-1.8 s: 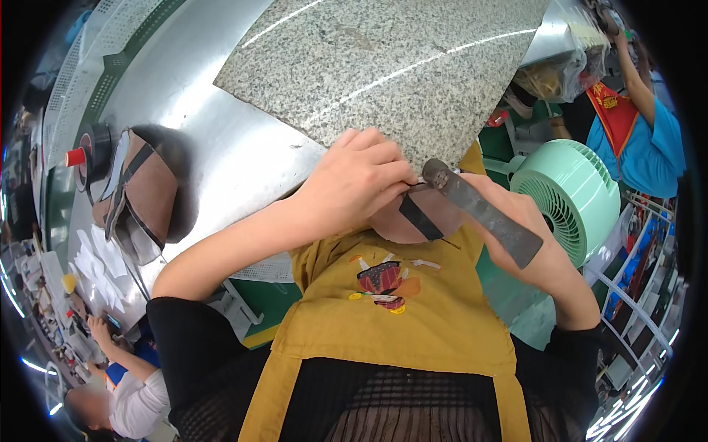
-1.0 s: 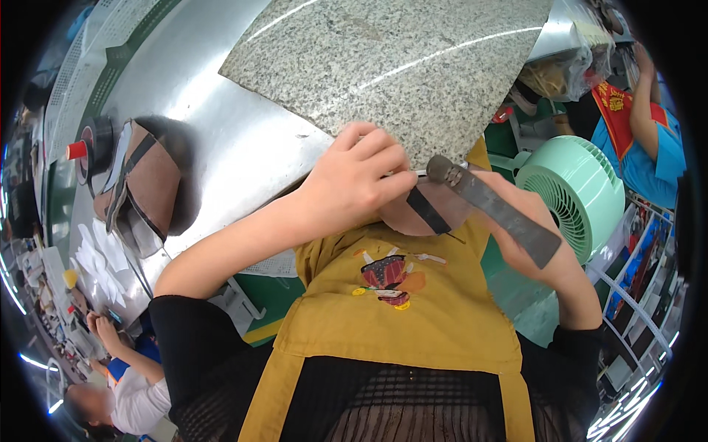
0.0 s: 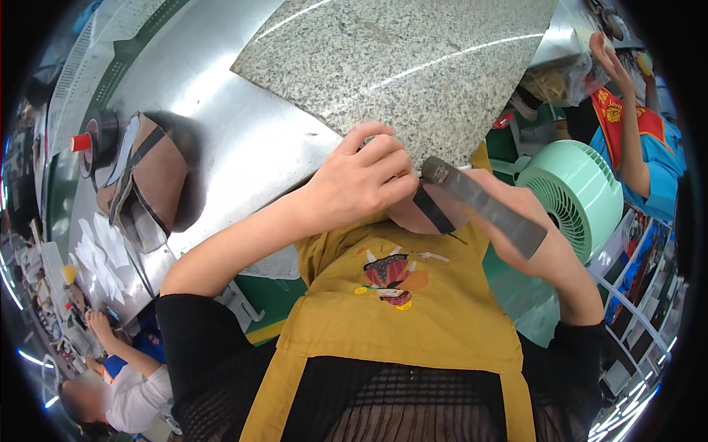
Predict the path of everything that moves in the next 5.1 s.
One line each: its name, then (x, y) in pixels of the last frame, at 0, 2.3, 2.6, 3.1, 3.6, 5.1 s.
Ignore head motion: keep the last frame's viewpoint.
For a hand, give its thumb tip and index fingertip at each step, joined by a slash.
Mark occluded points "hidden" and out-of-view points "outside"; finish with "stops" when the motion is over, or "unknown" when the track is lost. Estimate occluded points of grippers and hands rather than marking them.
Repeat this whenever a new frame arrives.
metal hammer with wooden handle: (478, 200) (500, 192) (500, 185) (478, 204) (475, 212) (509, 200)
brown shoe upper with black stripes: (426, 209) (433, 209) (431, 210) (430, 214) (428, 214) (450, 210)
left hand: (393, 186)/(408, 175) (398, 189)/(421, 173) (398, 188)/(417, 176) (401, 187)/(417, 172) (399, 187)/(415, 176) (421, 192)/(440, 177)
right hand: (473, 210)/(459, 178) (494, 199)/(479, 176) (492, 202)/(478, 177) (478, 208)/(463, 182) (471, 220)/(460, 183) (496, 219)/(489, 179)

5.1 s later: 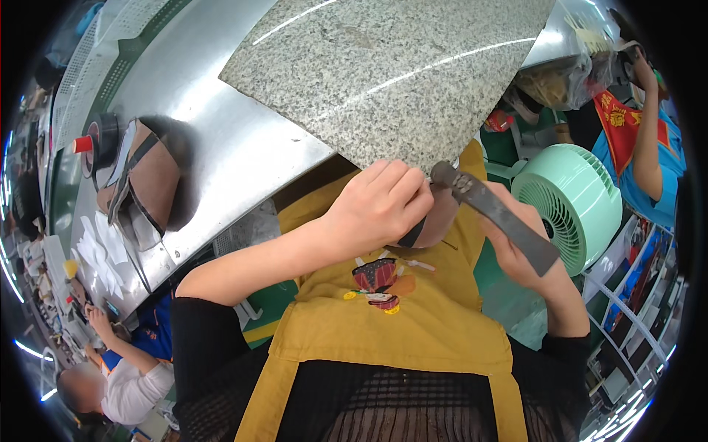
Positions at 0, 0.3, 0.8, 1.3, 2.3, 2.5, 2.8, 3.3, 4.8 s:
metal hammer with wooden handle: (492, 209) (482, 210) (493, 203) (488, 208) (491, 199) (492, 205) (501, 207) (478, 216) (491, 207)
brown shoe upper with black stripes: (433, 218) (415, 216) (425, 218) (419, 220) (417, 224) (418, 223) (421, 221) (414, 224) (411, 225)
left hand: (404, 199)/(422, 185) (396, 194)/(411, 183) (398, 201)/(412, 190) (393, 203)/(407, 191) (405, 194)/(409, 187) (417, 183)/(423, 177) (403, 197)/(419, 184) (404, 194)/(414, 186) (418, 178)/(418, 172)
right hand: (479, 228)/(471, 187) (473, 226)/(463, 185) (481, 228)/(465, 184) (473, 231)/(458, 188) (480, 223)/(467, 194) (488, 214)/(479, 187) (487, 220)/(474, 189) (472, 225)/(463, 196) (483, 213)/(473, 187)

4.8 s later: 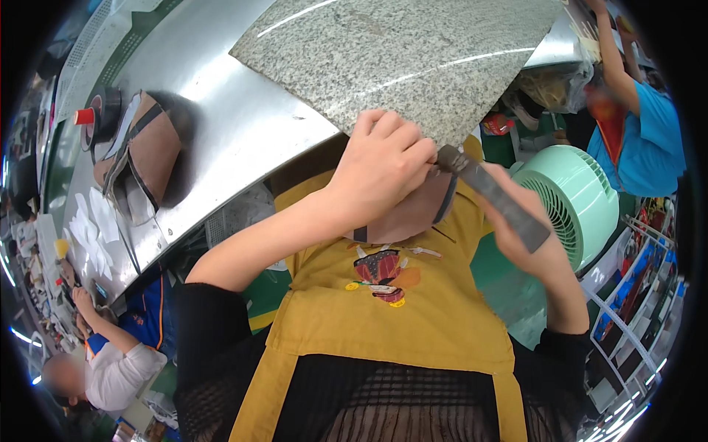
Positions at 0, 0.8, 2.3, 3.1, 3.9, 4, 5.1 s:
metal hammer with wooden handle: (492, 192) (476, 199) (465, 202) (490, 185) (477, 194) (496, 183) (436, 70)
brown shoe upper with black stripes: (412, 209) (409, 207) (406, 210) (417, 206) (415, 211) (417, 205) (386, 240)
left hand: (420, 162)/(421, 156) (403, 172)/(412, 164) (396, 174)/(404, 169) (401, 179)/(414, 171) (394, 181)/(406, 173) (395, 183)/(405, 175) (385, 214)/(388, 205)
right hand: (484, 198)/(475, 171) (468, 208)/(460, 174) (465, 208)/(446, 176) (480, 204)/(465, 169) (471, 206)/(455, 174) (470, 205)/(461, 169) (401, 227)/(407, 205)

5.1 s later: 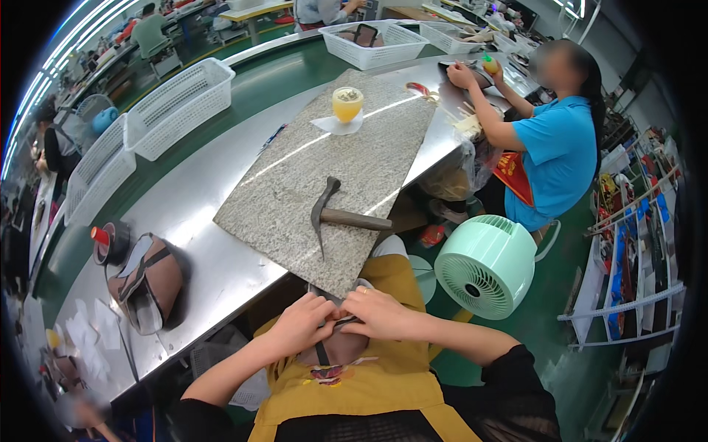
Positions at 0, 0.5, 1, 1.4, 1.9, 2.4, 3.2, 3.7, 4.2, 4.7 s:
metal hammer with wooden handle: (340, 217) (340, 217) (340, 217) (340, 217) (340, 217) (340, 217) (337, 217) (381, 218) (393, 267) (395, 276)
brown shoe upper with black stripes: (336, 341) (340, 348) (340, 339) (335, 324) (335, 326) (337, 311) (348, 304) (352, 304) stops
left hand: (330, 323)/(330, 316) (322, 341)/(318, 337) (323, 326)/(325, 322) (336, 300)/(333, 301) (328, 302)/(326, 306) (333, 289)/(336, 278) (345, 283)/(341, 278) (344, 285)/(349, 275) stops
right hand: (345, 330)/(346, 314) (354, 322)/(352, 313) (361, 308)/(358, 299) (367, 294)/(367, 286) (368, 295)/(367, 285) (368, 277)/(368, 268) (356, 238)/(356, 223) (373, 240)/(368, 232) (390, 277)/(378, 262) (388, 287)/(373, 266)

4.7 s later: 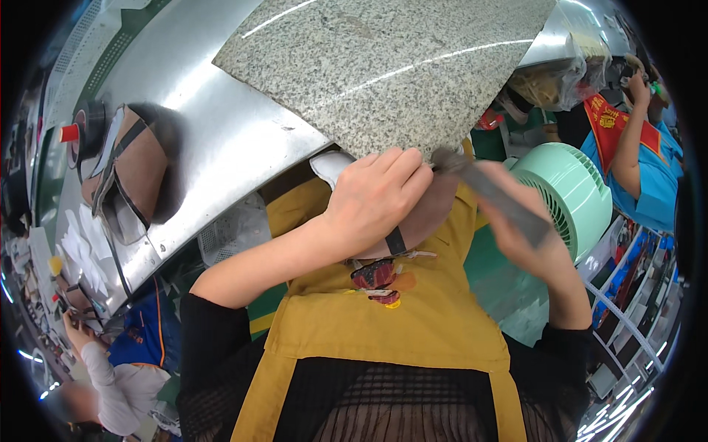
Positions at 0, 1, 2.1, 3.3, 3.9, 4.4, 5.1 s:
metal hammer with wooden handle: (490, 192) (479, 190) (463, 205) (478, 196) (495, 183) (456, 198) (483, 180)
brown shoe upper with black stripes: (415, 215) (403, 213) (393, 218) (398, 216) stops
left hand: (409, 183)/(421, 170) (391, 184)/(405, 174) (380, 187)/(392, 179) (390, 177)/(396, 172) (384, 187)/(389, 180) (381, 185)/(388, 176) (374, 192)/(389, 179)
right hand: (478, 206)/(467, 168) (470, 208)/(457, 173) (454, 225)/(443, 183) (467, 215)/(449, 179) (466, 205)/(453, 177) (452, 210)/(437, 182) (451, 208)/(436, 173)

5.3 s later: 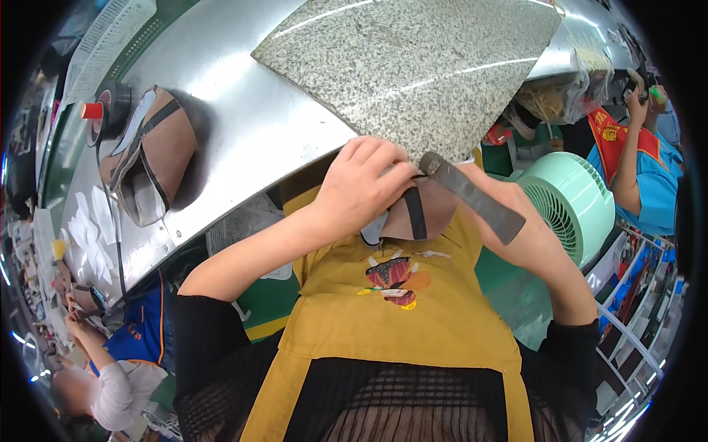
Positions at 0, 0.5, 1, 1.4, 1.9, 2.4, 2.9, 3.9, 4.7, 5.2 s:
metal hammer with wooden handle: (469, 192) (475, 191) (488, 175) (465, 193) (451, 201) (469, 176) (454, 94) hidden hidden hidden
brown shoe upper with black stripes: (415, 210) (416, 210) (419, 208) (415, 211) (412, 216) (419, 199) (361, 239) (400, 149) (348, 173) (349, 185)
left hand: (400, 187)/(410, 174) (397, 187)/(408, 180) (391, 190)/(412, 180) (391, 188)/(409, 177) (398, 208)/(403, 188) (386, 223)/(409, 204) (311, 249)/(324, 227) (257, 120)/(275, 91) (231, 122)/(255, 109) (253, 132)/(279, 127)
right hand: (460, 209)/(454, 178) (466, 200)/(452, 175) (474, 197)/(456, 165) (467, 202)/(453, 174) (447, 209)/(441, 185) (458, 187)/(444, 169) (444, 104)/(449, 83) unknown

